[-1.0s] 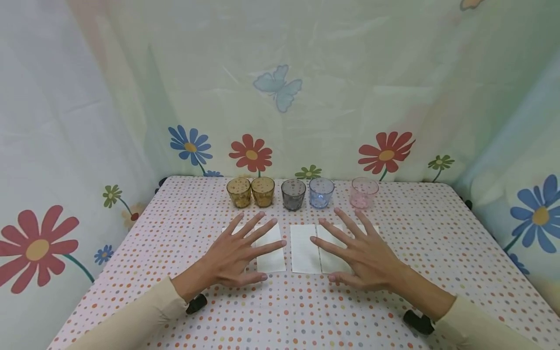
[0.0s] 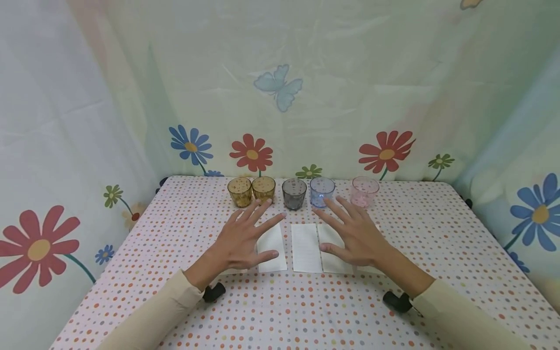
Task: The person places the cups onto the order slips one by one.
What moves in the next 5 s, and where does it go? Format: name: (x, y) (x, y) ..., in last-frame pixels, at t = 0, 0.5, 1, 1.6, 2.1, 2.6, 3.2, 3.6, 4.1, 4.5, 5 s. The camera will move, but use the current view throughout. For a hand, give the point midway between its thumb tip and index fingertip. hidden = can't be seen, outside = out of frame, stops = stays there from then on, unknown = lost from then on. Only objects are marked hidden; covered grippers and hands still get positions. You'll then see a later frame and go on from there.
left hand: (293, 233) (289, 222) (282, 217) (263, 222) (251, 238) (246, 249) stops
right hand: (328, 228) (327, 216) (311, 205) (293, 197) (284, 193) (269, 187) (255, 185) (255, 183) (248, 186) stops

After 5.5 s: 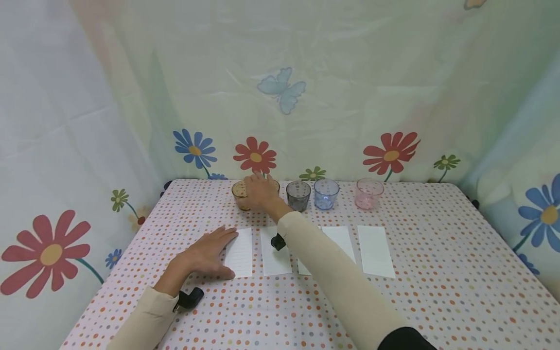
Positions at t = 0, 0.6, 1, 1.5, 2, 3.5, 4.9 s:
amber glass cup: (242, 194) (242, 194) (243, 191) (242, 191) (241, 202) (234, 237) (234, 238)
right hand: (254, 191) (254, 190) (253, 186) (252, 186) (251, 197) (244, 235) (243, 238)

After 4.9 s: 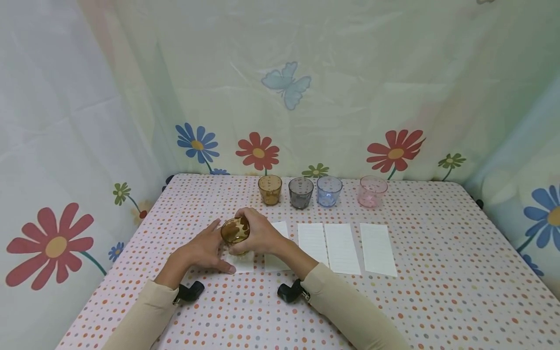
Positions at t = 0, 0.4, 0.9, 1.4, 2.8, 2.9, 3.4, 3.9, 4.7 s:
right hand: (245, 234) (244, 233) (245, 233) (245, 231) (265, 194) (267, 193) (273, 186) (276, 178) (276, 177)

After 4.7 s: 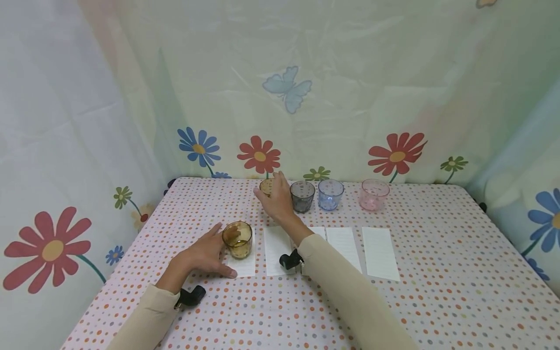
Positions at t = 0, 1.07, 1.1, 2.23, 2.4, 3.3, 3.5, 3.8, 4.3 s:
amber glass cup: (270, 192) (270, 191) (270, 191) (265, 196) (265, 198) (269, 206) (269, 209) (269, 215) (271, 220)
right hand: (278, 180) (281, 183) (282, 184) (276, 190) (276, 192) (279, 200) (278, 203) (278, 208) (281, 215)

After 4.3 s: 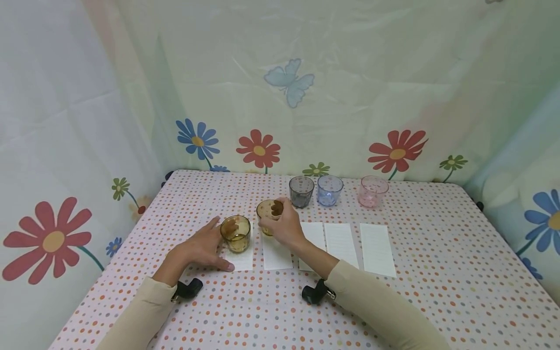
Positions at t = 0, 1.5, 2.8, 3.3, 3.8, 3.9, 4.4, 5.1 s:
amber glass cup: (270, 216) (273, 230) stops
right hand: (279, 210) (282, 226) (282, 226) (283, 227) (282, 223) (282, 223) (285, 216) (297, 200)

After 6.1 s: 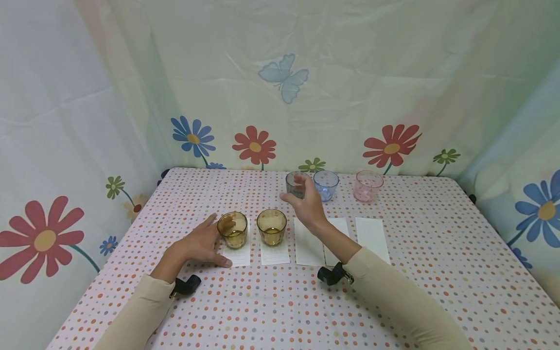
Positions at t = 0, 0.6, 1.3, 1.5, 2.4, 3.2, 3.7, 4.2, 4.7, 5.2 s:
right hand: (300, 185) (303, 178) (312, 174) (312, 173) (306, 172) (305, 176) (304, 178) stops

